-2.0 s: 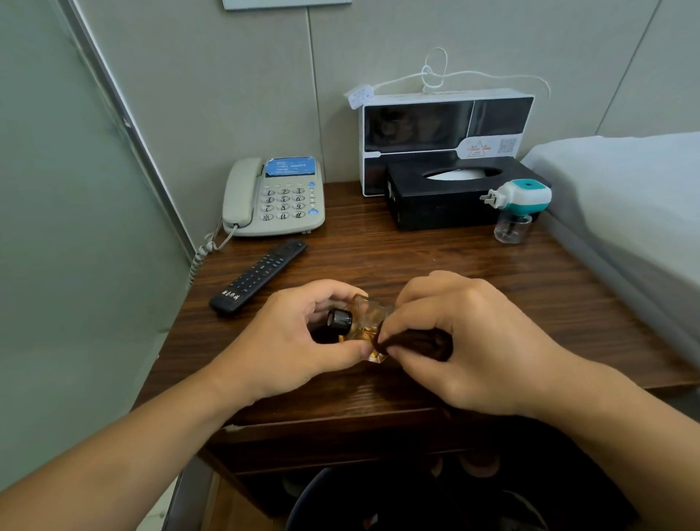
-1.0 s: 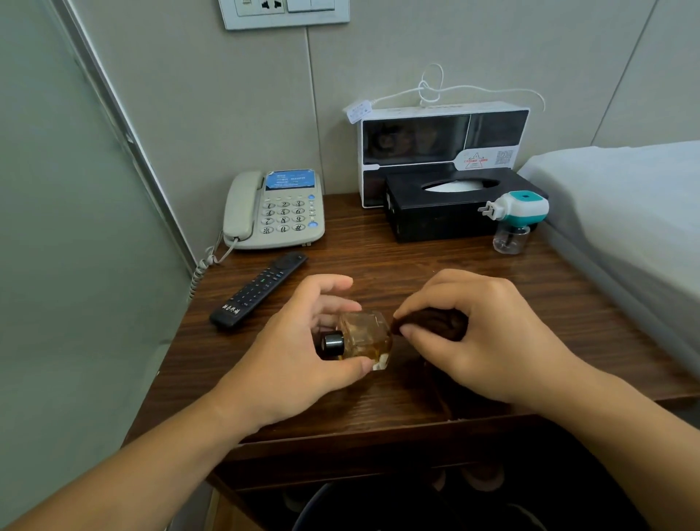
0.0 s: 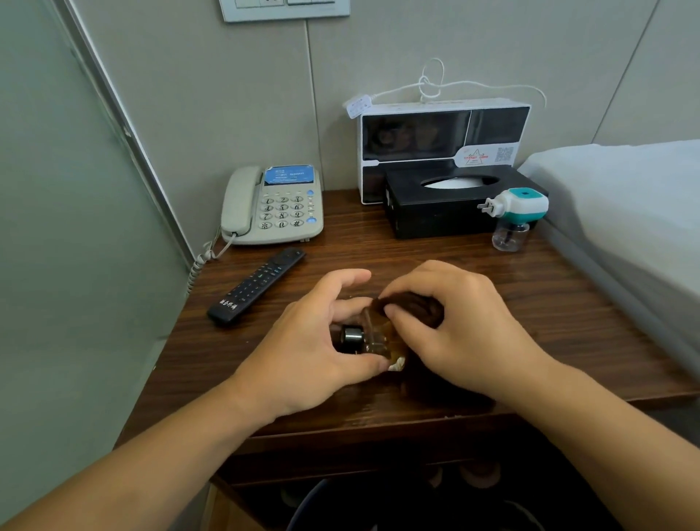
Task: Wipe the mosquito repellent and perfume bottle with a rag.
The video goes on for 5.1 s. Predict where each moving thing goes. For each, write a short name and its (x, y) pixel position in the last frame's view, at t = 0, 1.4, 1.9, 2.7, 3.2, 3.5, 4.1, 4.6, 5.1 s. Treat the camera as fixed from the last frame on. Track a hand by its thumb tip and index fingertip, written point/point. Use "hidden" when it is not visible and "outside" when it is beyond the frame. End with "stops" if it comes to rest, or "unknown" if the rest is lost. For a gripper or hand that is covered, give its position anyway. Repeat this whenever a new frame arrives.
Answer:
amber glass perfume bottle with black cap: (372, 338) (355, 335) (362, 329) (376, 342) (388, 347) (375, 309) (445, 255) (467, 233) (477, 230)
dark brown rag: (418, 313) (428, 340) (416, 335) (446, 365) (462, 367) (489, 355) (602, 336) (617, 315) (620, 315)
left hand: (382, 370)/(370, 274) (355, 366)/(363, 298) (369, 364)/(360, 300) (358, 355)/(373, 273) (373, 359)/(386, 287) (377, 340)/(370, 269) (453, 272)/(456, 215) (469, 251)/(457, 201) (481, 246)/(458, 197)
right hand: (390, 311)/(375, 296) (400, 324)/(390, 304) (394, 318)/(383, 298) (402, 319)/(387, 309) (417, 321)/(405, 321) (454, 300)/(442, 289) (555, 267)/(538, 242) (575, 247)/(565, 228) (580, 246)/(572, 230)

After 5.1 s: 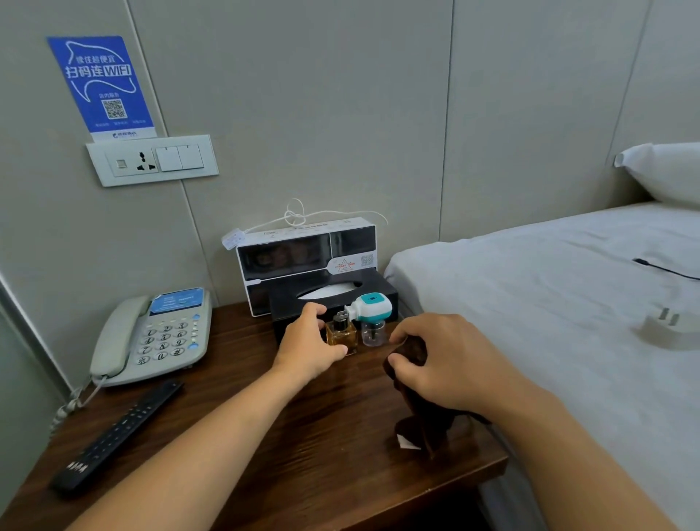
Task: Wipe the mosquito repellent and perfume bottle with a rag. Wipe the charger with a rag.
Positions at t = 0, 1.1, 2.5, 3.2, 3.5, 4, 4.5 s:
amber glass perfume bottle with black cap: (341, 334) hidden hidden hidden hidden hidden (262, 361)
dark brown rag: (424, 405) outside outside (259, 412) (269, 419) (245, 416) (250, 429)
white charger with bundled cable: (669, 330) (669, 330) (517, 229) (199, 373) (201, 376) (216, 399) (219, 426)
left hand: (345, 348)/(322, 307) (646, 334)/(633, 287) (553, 251)/(526, 224) (211, 401)/(191, 364) (212, 400)/(188, 379) (229, 422)/(217, 386) (231, 448)/(223, 405)
right hand: (385, 353)/(386, 336) outside outside (238, 343)/(236, 339) (261, 362)/(256, 354) (240, 384)/(242, 338) (231, 429)/(227, 407)

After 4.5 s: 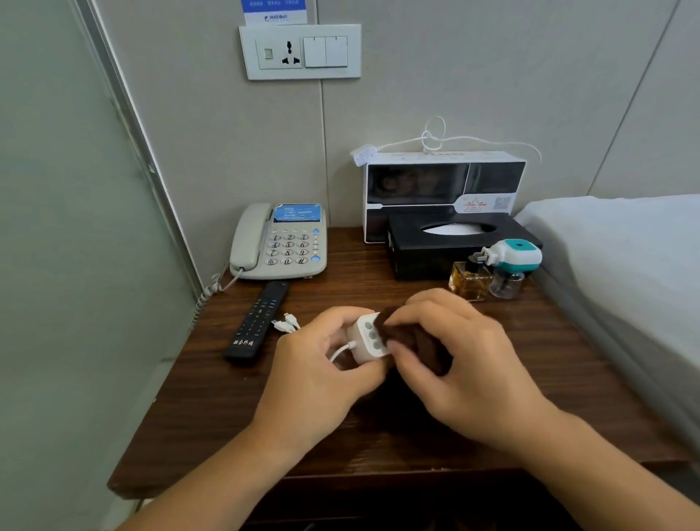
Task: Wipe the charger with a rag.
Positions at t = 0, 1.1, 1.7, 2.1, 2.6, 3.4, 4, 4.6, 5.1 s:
dark brown rag: (413, 348) (415, 373) (418, 340) (428, 346) (394, 378) (405, 377) (437, 376) (405, 359) (396, 345)
white charger with bundled cable: (367, 337) (382, 326) (358, 329) (368, 330) (355, 360) (366, 365) (370, 327) (349, 335) (349, 330)
left hand: (382, 361)/(381, 318) (386, 358)/(383, 303) (391, 343)/(373, 297) (384, 351)/(376, 307) (373, 363)/(393, 346) (385, 372)/(375, 370) (388, 347)/(375, 322) (372, 352)/(364, 328) (371, 346)/(379, 296)
right hand: (395, 343)/(389, 321) (390, 366)/(378, 350) (396, 332)/(391, 302) (411, 314)/(406, 284) (375, 380)/(365, 357) (389, 374)/(376, 356) (424, 317)/(413, 302) (384, 340)/(374, 306) (382, 353)/(370, 303)

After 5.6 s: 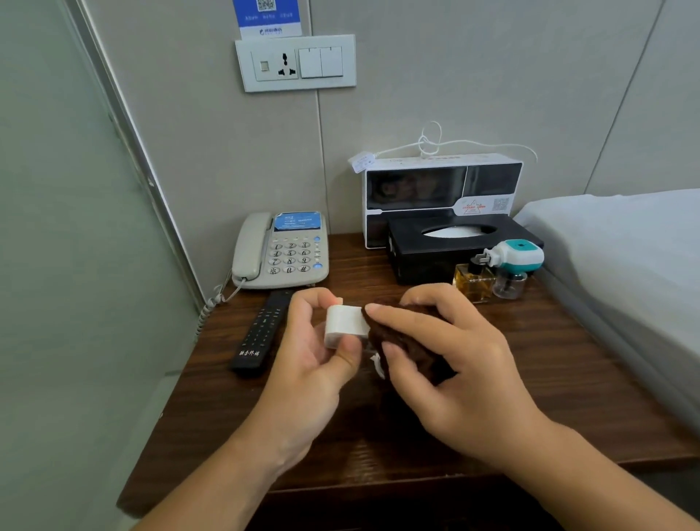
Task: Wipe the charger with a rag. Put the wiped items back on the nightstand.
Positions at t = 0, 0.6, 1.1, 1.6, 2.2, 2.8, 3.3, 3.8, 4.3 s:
dark brown rag: (413, 353) (439, 382) (433, 377) (458, 387) (482, 363) (490, 349) (501, 347) outside hidden
white charger with bundled cable: (347, 325) (319, 303) (341, 357) (372, 402) (361, 299) (374, 273) (370, 290) stops
left hand: (363, 337)/(350, 309) (322, 307)/(312, 276) (362, 367)/(351, 307) (403, 397)/(390, 335) (384, 285)/(374, 269) (388, 280)/(364, 248) (402, 277)/(396, 241) outside outside
right hand: (394, 344)/(378, 300) (419, 330)/(404, 307) (410, 345)/(395, 318) (438, 328)/(421, 303) (457, 310)/(443, 283) (471, 299)/(460, 274) (477, 291)/(462, 265) outside unknown

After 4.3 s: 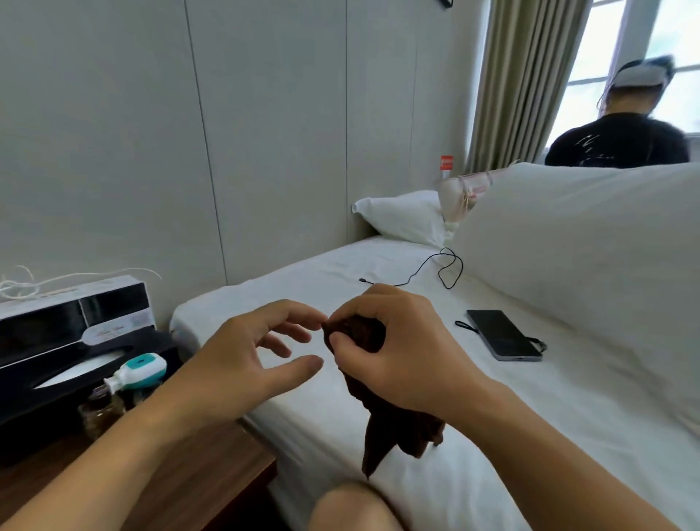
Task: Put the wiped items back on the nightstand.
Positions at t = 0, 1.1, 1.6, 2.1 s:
dark brown rag: (392, 411) outside outside (63, 483)
left hand: (321, 358)/(329, 321) outside outside outside
right hand: (336, 338)/(326, 330) outside outside (47, 513)/(32, 460)

